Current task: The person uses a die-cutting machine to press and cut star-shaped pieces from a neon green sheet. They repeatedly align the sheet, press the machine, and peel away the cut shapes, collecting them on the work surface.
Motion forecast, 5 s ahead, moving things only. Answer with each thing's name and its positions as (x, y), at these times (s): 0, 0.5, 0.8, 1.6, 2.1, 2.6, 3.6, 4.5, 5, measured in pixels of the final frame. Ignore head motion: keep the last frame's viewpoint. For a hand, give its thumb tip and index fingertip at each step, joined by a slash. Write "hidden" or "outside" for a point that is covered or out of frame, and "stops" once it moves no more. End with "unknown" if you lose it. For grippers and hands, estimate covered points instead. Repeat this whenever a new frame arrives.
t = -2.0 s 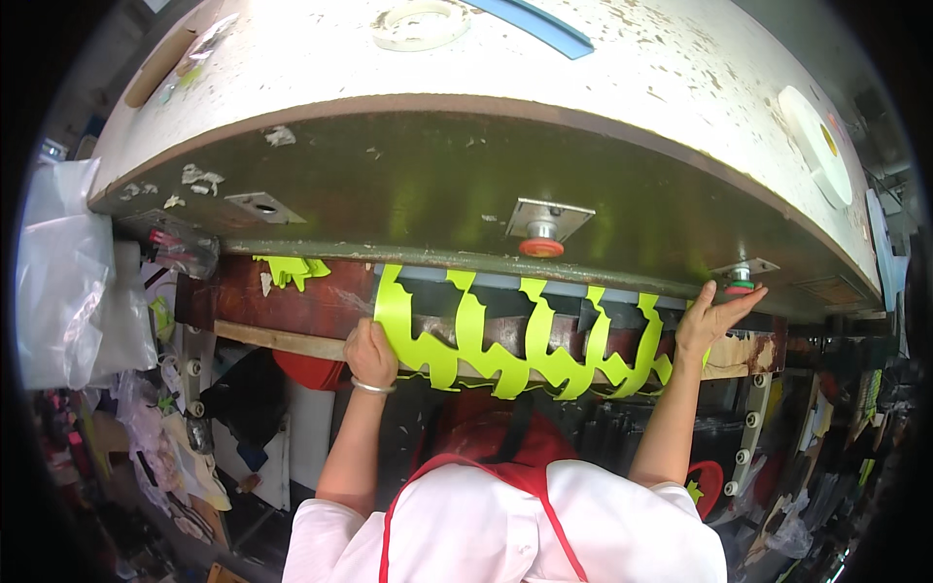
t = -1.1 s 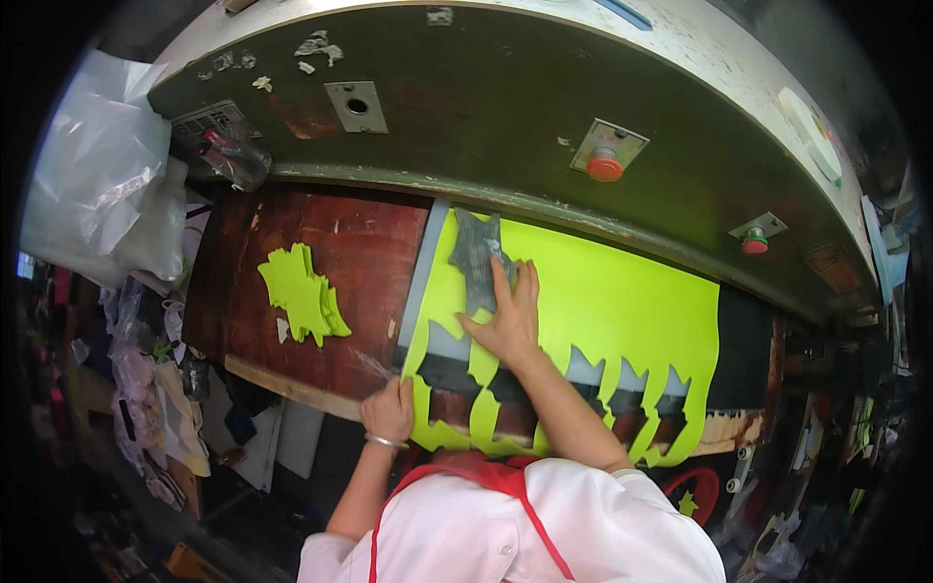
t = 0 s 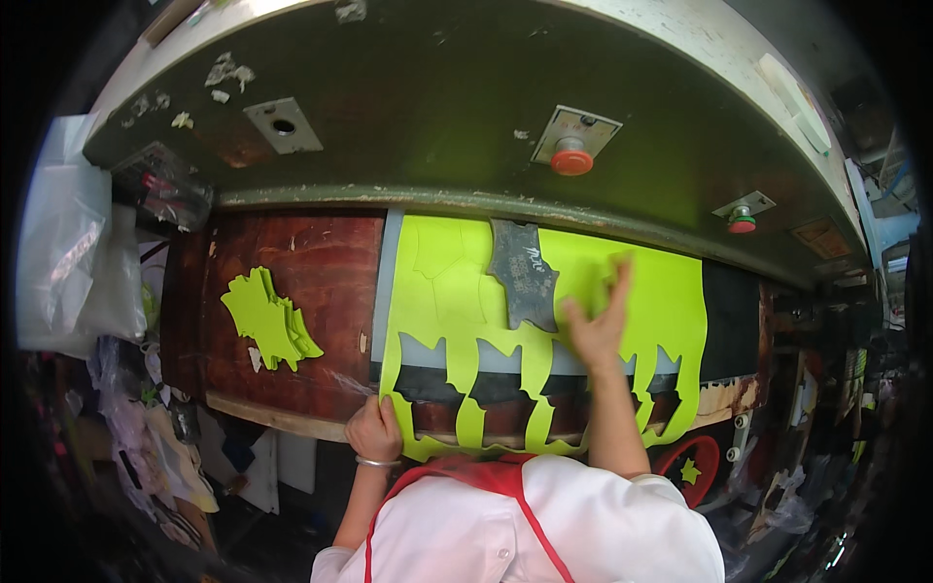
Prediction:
neon green sheet: (561, 321) (529, 288) (520, 296) (554, 322) (538, 346) (538, 346) (533, 338) (581, 289) (558, 328)
star-shaped metal cutting die: (523, 274) hidden hidden (498, 292) (579, 327) (547, 328) (570, 270) stops
sliding wooden press table: (343, 313) (332, 278) (331, 261) (317, 325) (317, 325) (317, 325) (314, 303) (792, 273) (313, 298)
left hand: (385, 397)/(382, 410) (367, 272)/(367, 284) (365, 264)/(366, 282) (369, 418)/(362, 425) (343, 420)/(340, 411) (525, 296)/(525, 307) (328, 376)/(328, 365) (316, 306)/(315, 304) (322, 374)/(325, 374)
right hand: (563, 299)/(627, 256) (690, 211)/(741, 231) (688, 289)/(697, 292) (486, 343)/(533, 274) (587, 390)/(616, 329) (545, 394)/(580, 335) (585, 313)/(638, 265) (714, 282)/(716, 291) (662, 299)/(710, 257)

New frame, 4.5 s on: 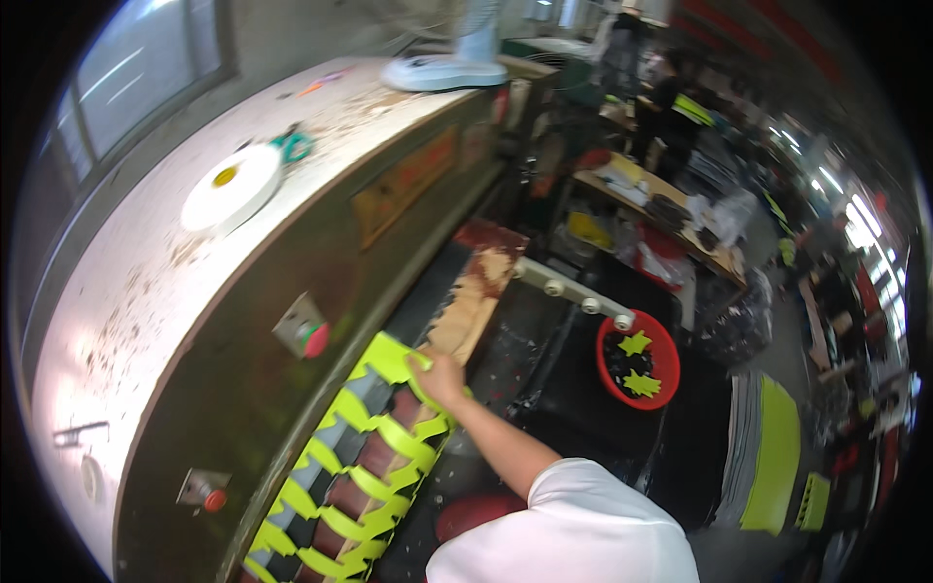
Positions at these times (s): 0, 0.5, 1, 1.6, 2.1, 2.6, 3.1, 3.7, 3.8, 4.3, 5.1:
neon green sheet: (350, 459) (372, 470) (367, 475) (365, 457) (399, 492) (484, 440) (478, 468) (402, 452) (397, 456) (414, 433) (414, 433)
star-shaped metal cutting die: (334, 456) (334, 456) (377, 388) (373, 390) (384, 374) hidden hidden (431, 374) (440, 343) (501, 304) (452, 321)
sliding wooden press table: (437, 313) outside outside outside outside (567, 275) (574, 295) outside stops
left hand: outside outside outside outside outside (336, 565)/(334, 570) outside outside outside outside (341, 560)/(322, 544)
right hand: (406, 358)/(416, 353) (381, 436)/(377, 384) (399, 407)/(380, 371) (400, 425)/(383, 366) (359, 333)/(394, 260) (468, 333)/(489, 269) (542, 356)/(538, 352) (467, 405)/(442, 337) (482, 356)/(455, 315) (556, 344)/(521, 301) (493, 356)/(487, 291)

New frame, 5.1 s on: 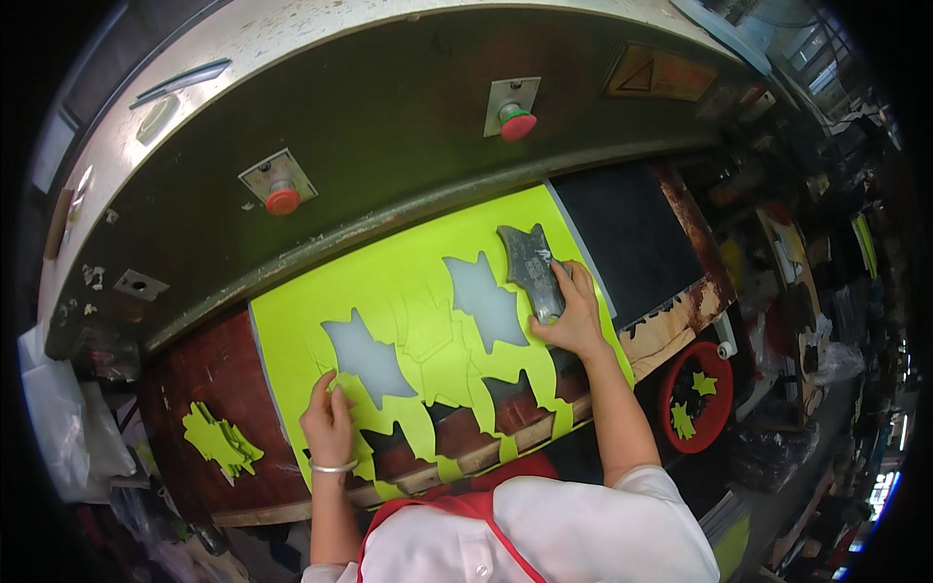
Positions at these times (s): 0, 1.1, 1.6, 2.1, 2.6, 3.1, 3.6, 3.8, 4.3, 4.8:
neon green sheet: (434, 335) (521, 440) (431, 229) (455, 251) (455, 251) (455, 251) (458, 259) (463, 263) (452, 257) (452, 257)
star-shaped metal cutting die: (532, 271) hidden (568, 157) (568, 157) (580, 232) (669, 224) (687, 228) stops
bunch of green star cutouts: hidden hidden hidden hidden hidden hidden (603, 244) (531, 332) (483, 311) (486, 289)
sliding wooden press table: (233, 394) (326, 540) (248, 294) (235, 360) stops
left hand: (339, 391)/(335, 375) (364, 511)/(353, 503) (347, 278)/(347, 289) (303, 469)/(293, 453) (592, 277)/(607, 255) (558, 230)/(530, 209) (595, 253)/(582, 256) (497, 329)/(517, 320) (498, 350)/(469, 302) (538, 352)/(526, 299)
right hand: (537, 315)/(556, 261) (655, 327)/(677, 305) (608, 185)/(615, 184) (589, 229)/(616, 183) (611, 263)/(613, 216) (676, 242)/(697, 216) (627, 278)/(627, 270) (647, 272)/(651, 259) (547, 294)/(533, 308) (556, 274)/(561, 295)

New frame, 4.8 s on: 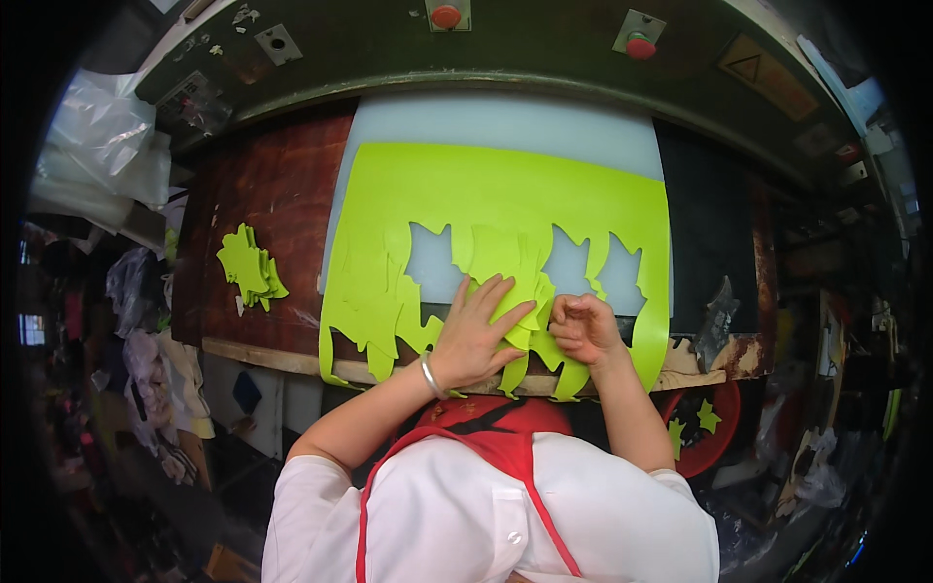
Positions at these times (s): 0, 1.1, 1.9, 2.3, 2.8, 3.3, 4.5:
bunch of green star cutouts: (503, 280) (363, 286) (368, 254) (272, 216) (159, 240) (263, 247) (253, 268)
left hand: (520, 357)/(531, 305) (386, 348)/(377, 314) (405, 308)/(391, 261) (237, 216)/(251, 221) (172, 258)/(161, 254) (249, 267)/(257, 273) (280, 309)/(233, 280)
right hand: (570, 299)/(564, 318) (414, 316)/(415, 320) (452, 276)/(446, 299) (456, 301)/(452, 303) (416, 288)/(419, 292) (265, 236)/(284, 221) (268, 318)/(261, 262)

